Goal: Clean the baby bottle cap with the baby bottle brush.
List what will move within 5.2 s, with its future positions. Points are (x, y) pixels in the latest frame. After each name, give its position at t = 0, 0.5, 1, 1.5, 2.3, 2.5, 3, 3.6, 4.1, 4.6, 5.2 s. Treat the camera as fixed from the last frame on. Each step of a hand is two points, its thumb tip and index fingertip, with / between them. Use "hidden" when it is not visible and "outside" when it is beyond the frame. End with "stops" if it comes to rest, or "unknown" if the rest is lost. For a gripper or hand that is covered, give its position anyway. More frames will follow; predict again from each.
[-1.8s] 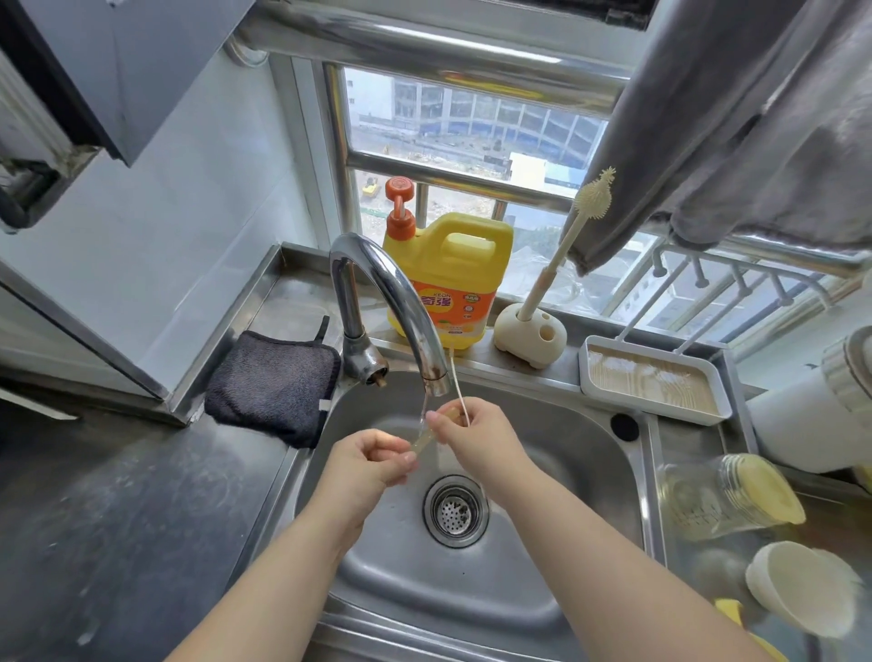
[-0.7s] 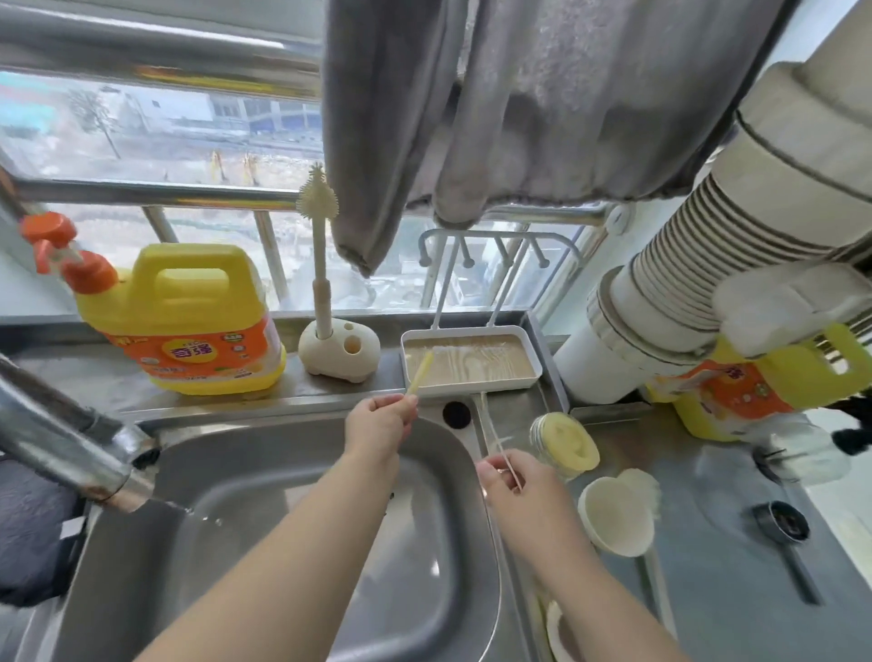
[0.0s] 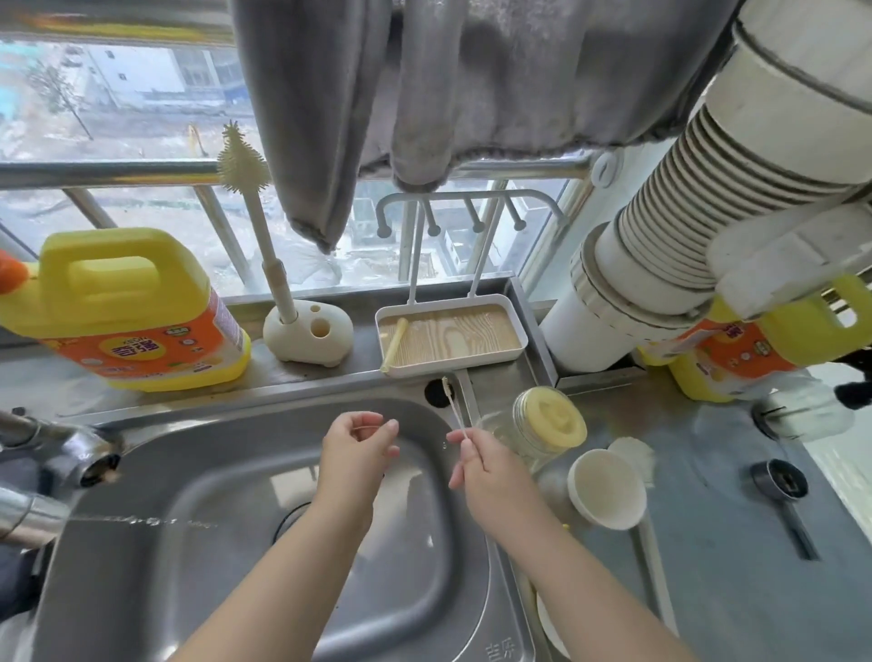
thin straw brush: (459, 420) (570, 495) (619, 523) (595, 571) (221, 542) (215, 560) (228, 559) (225, 566) (255, 578) (309, 578) (307, 468)
white baby bottle cap: (606, 490) (606, 490) (605, 489) (568, 514) (154, 543) (162, 539) (165, 548) (167, 558) (136, 569) (196, 552) (189, 517)
left hand: (390, 420)/(382, 421) (508, 497)/(510, 499) (545, 531)/(554, 534) (499, 484)/(512, 480) (134, 576)/(136, 512) (145, 572)/(153, 518) (155, 568)/(154, 520) (146, 569)/(156, 535) (123, 578)/(124, 546) (180, 557)/(192, 533) (163, 524)/(176, 502)
right hand: (465, 435)/(442, 440) (567, 501)/(551, 501) (612, 523)/(604, 514) (582, 587)/(574, 566) (242, 552)/(201, 541) (257, 560)/(208, 587) (259, 560)/(227, 587) (245, 569)/(225, 585) (259, 579)/(251, 588) (312, 582)/(303, 585) (318, 445)/(306, 450)

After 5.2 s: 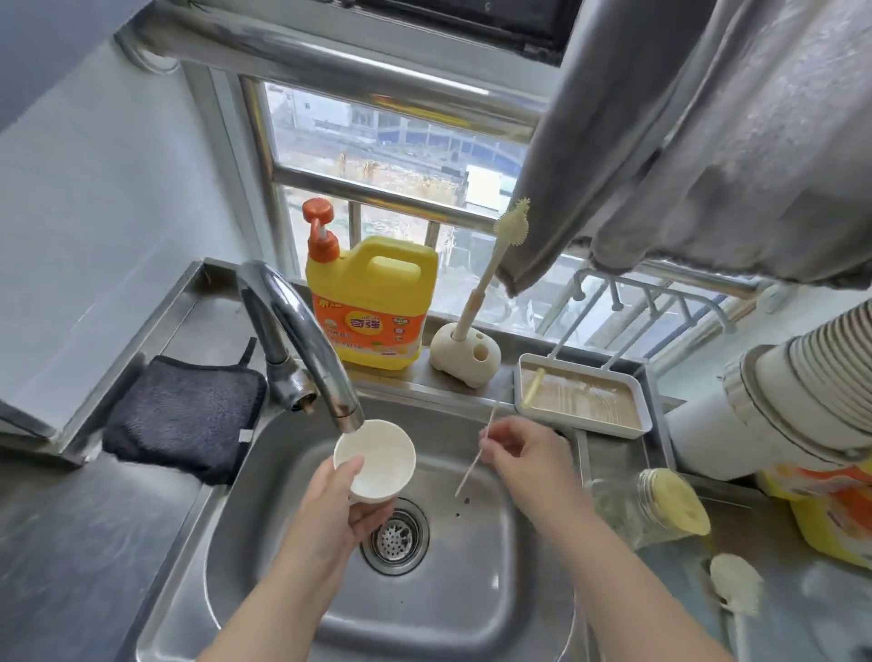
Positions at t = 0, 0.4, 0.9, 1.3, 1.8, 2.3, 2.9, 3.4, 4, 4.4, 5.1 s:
thin straw brush: (477, 456) (511, 326) (506, 304) (500, 317) (492, 317) stops
white baby bottle cap: (375, 460) (349, 455) (343, 452) (343, 455) (346, 461) (499, 547) (577, 573) (496, 501) (318, 489) (341, 464) (371, 465)
long white baby bottle brush: (740, 635) (740, 635) (740, 635) (740, 635) (740, 635) (740, 635) outside outside (457, 629) (481, 565) (528, 546)
left hand: (362, 457)/(369, 445) (338, 452)/(348, 441) (331, 449)/(341, 432) (331, 452)/(341, 436) (335, 459)/(345, 448) (489, 542)/(496, 529) (573, 571)/(579, 571) (484, 491)/(491, 486) (309, 453)/(323, 447) (337, 445)/(341, 417) (347, 474)/(382, 429)
right hand: (482, 442)/(476, 442) (518, 326)/(511, 326) (517, 302)/(508, 302) (504, 322)/(495, 324) (484, 421)/(483, 404) (630, 578)/(626, 558) outside (617, 608)/(618, 549) (383, 528)/(326, 473) (403, 493)/(341, 441) (395, 451)/(410, 473)

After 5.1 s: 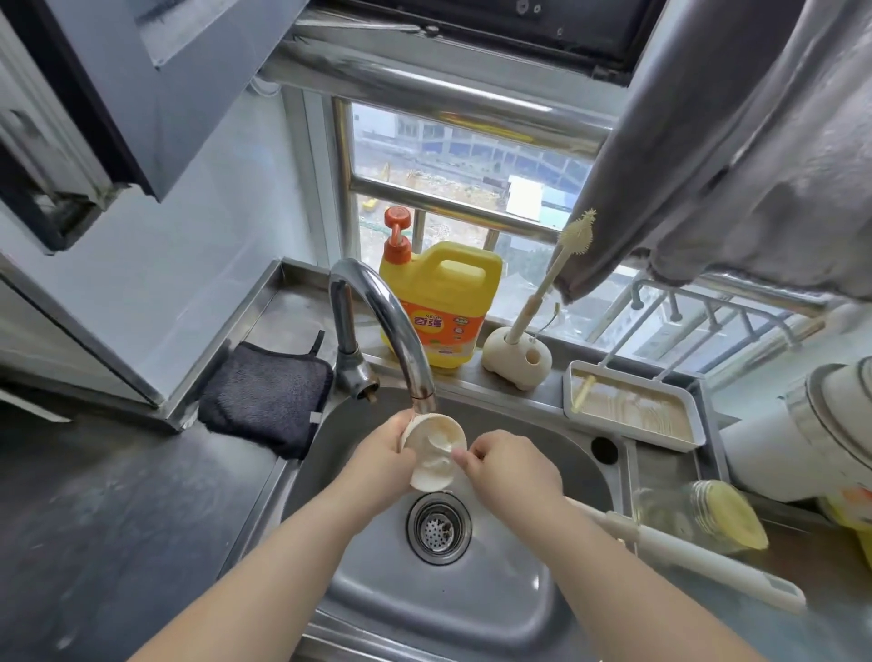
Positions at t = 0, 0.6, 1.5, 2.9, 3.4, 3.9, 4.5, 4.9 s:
white baby bottle cap: (433, 450) (421, 449) (414, 451) (412, 422) (408, 451) (414, 457) (425, 428) (419, 444)
long white baby bottle brush: (599, 517) (598, 463) (589, 536) (434, 453) (599, 469) (439, 484) (512, 574) (441, 458)
left hand: (411, 458)/(445, 418) (417, 462)/(439, 435) (398, 451)/(426, 413) (409, 447)/(418, 385) (382, 463)/(425, 428) (399, 468)/(428, 421) (411, 452)/(432, 397) (405, 452)/(434, 413)
right hand: (454, 440)/(467, 463) (456, 502)/(467, 477) (433, 448)/(443, 478) (433, 449)/(433, 469) (466, 486)/(458, 461) (445, 472)/(452, 491) (436, 472)/(438, 490) (447, 455)/(454, 470)

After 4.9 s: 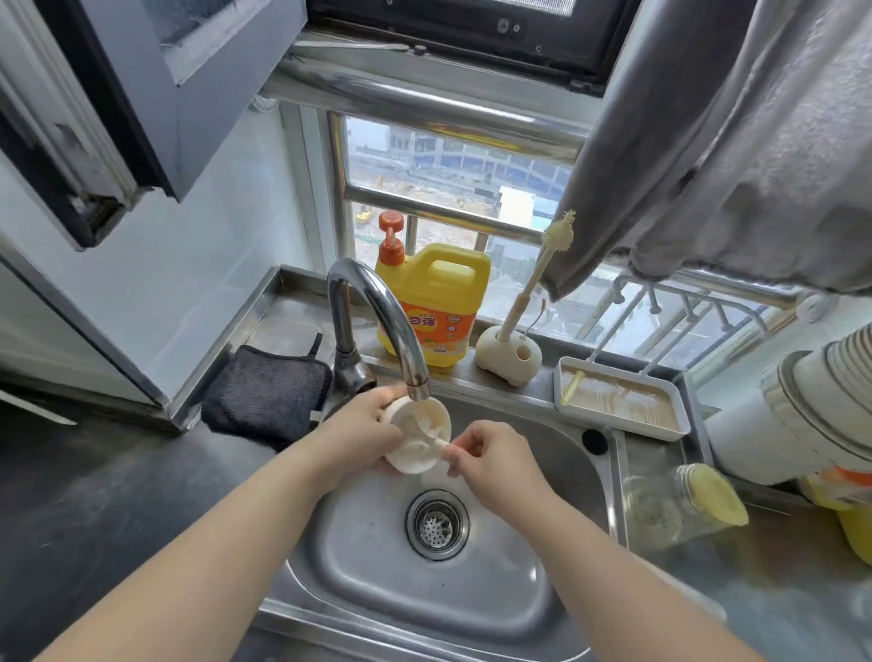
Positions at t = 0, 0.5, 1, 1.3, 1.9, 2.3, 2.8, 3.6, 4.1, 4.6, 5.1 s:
white baby bottle cap: (416, 433) (410, 443) (412, 424) (403, 448) (403, 434) (411, 396) (416, 414) (415, 419) (414, 441) (412, 458) (421, 426)
long white baby bottle brush: (436, 442) (437, 464) (422, 459) (578, 474) (572, 496) (490, 518) (427, 436) (422, 448) (571, 507) (584, 495) (433, 463)
left hand: (402, 440)/(429, 403) (408, 460)/(410, 403) (400, 448)/(402, 395) (388, 448)/(407, 421) (385, 449)/(411, 407) (396, 419)/(415, 368) (416, 438)/(422, 387) (388, 418)/(419, 384) (401, 439)/(424, 420) (403, 464)/(429, 437) (387, 432)/(415, 386)
right hand: (442, 443)/(449, 457) (441, 456)/(452, 475) (423, 462)/(425, 480) (453, 457)/(446, 443) (442, 445)/(448, 450) (426, 432)/(428, 447) (432, 440)/(435, 453) (427, 451)/(434, 464) (450, 455)/(450, 448) (457, 473)/(461, 460) (440, 469)/(442, 482)

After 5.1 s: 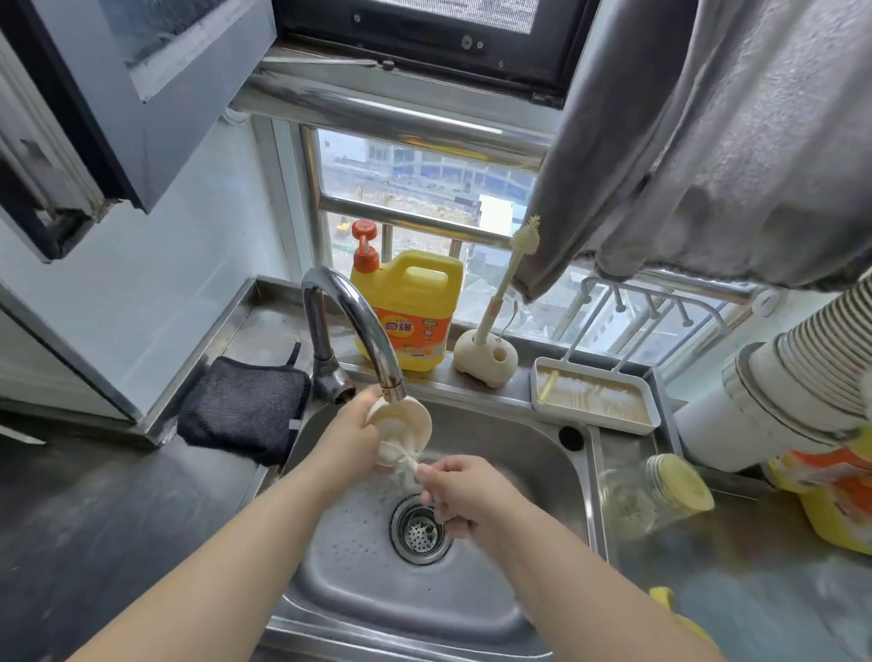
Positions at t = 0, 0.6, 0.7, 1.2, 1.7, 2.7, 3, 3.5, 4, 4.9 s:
white baby bottle cap: (399, 429) (398, 430) (398, 433) (401, 448) (366, 454) (388, 482) (383, 493) (378, 457) (391, 422) (367, 423)
long white baby bottle brush: (411, 464) (403, 465) (401, 466) (418, 458) (572, 497) (434, 452) (428, 458) (419, 437) (557, 480) (527, 437)
left hand: (365, 436)/(393, 390) (393, 412)/(396, 394) (383, 436)/(396, 402) (381, 459)/(414, 422) (336, 441)/(359, 426) (376, 480)/(379, 457) (369, 491)/(362, 489) (375, 441)/(376, 449) (387, 430)/(390, 422) (379, 423)/(378, 428)
right hand: (419, 470)/(421, 482) (407, 467)/(413, 481) (406, 470)/(409, 484) (425, 457)/(433, 473) (447, 460)/(451, 449) (416, 476)/(426, 485) (406, 492)/(413, 467) (429, 433)/(425, 465) (412, 440)/(433, 475) (421, 425)/(420, 450)

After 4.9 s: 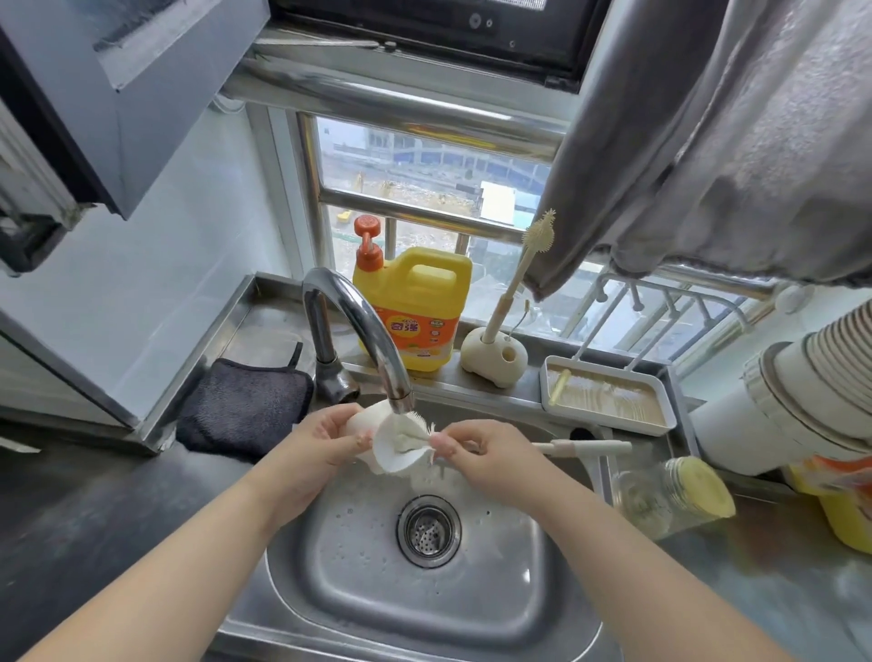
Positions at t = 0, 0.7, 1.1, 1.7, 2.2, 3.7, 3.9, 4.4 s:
white baby bottle cap: (373, 433) (389, 446) (386, 431) (376, 423) (385, 427) (369, 425) (371, 424) (384, 428)
long white baby bottle brush: (542, 448) (540, 417) (540, 415) (556, 404) (542, 424) (526, 417) (556, 418) (548, 419)
left hand: (386, 434)/(385, 437) (388, 451)/(403, 430) (394, 447)/(396, 429) (386, 443)/(395, 411) (387, 458)/(395, 431) (392, 460)/(396, 429) (380, 455)/(392, 417) (396, 462)/(409, 424)
right hand: (430, 435)/(429, 461) (432, 408)/(432, 428) (431, 409)/(433, 433) (448, 404)/(452, 424) (431, 405)/(433, 430) (413, 421)/(420, 438) (444, 402)/(449, 426) (434, 406)/(439, 429)

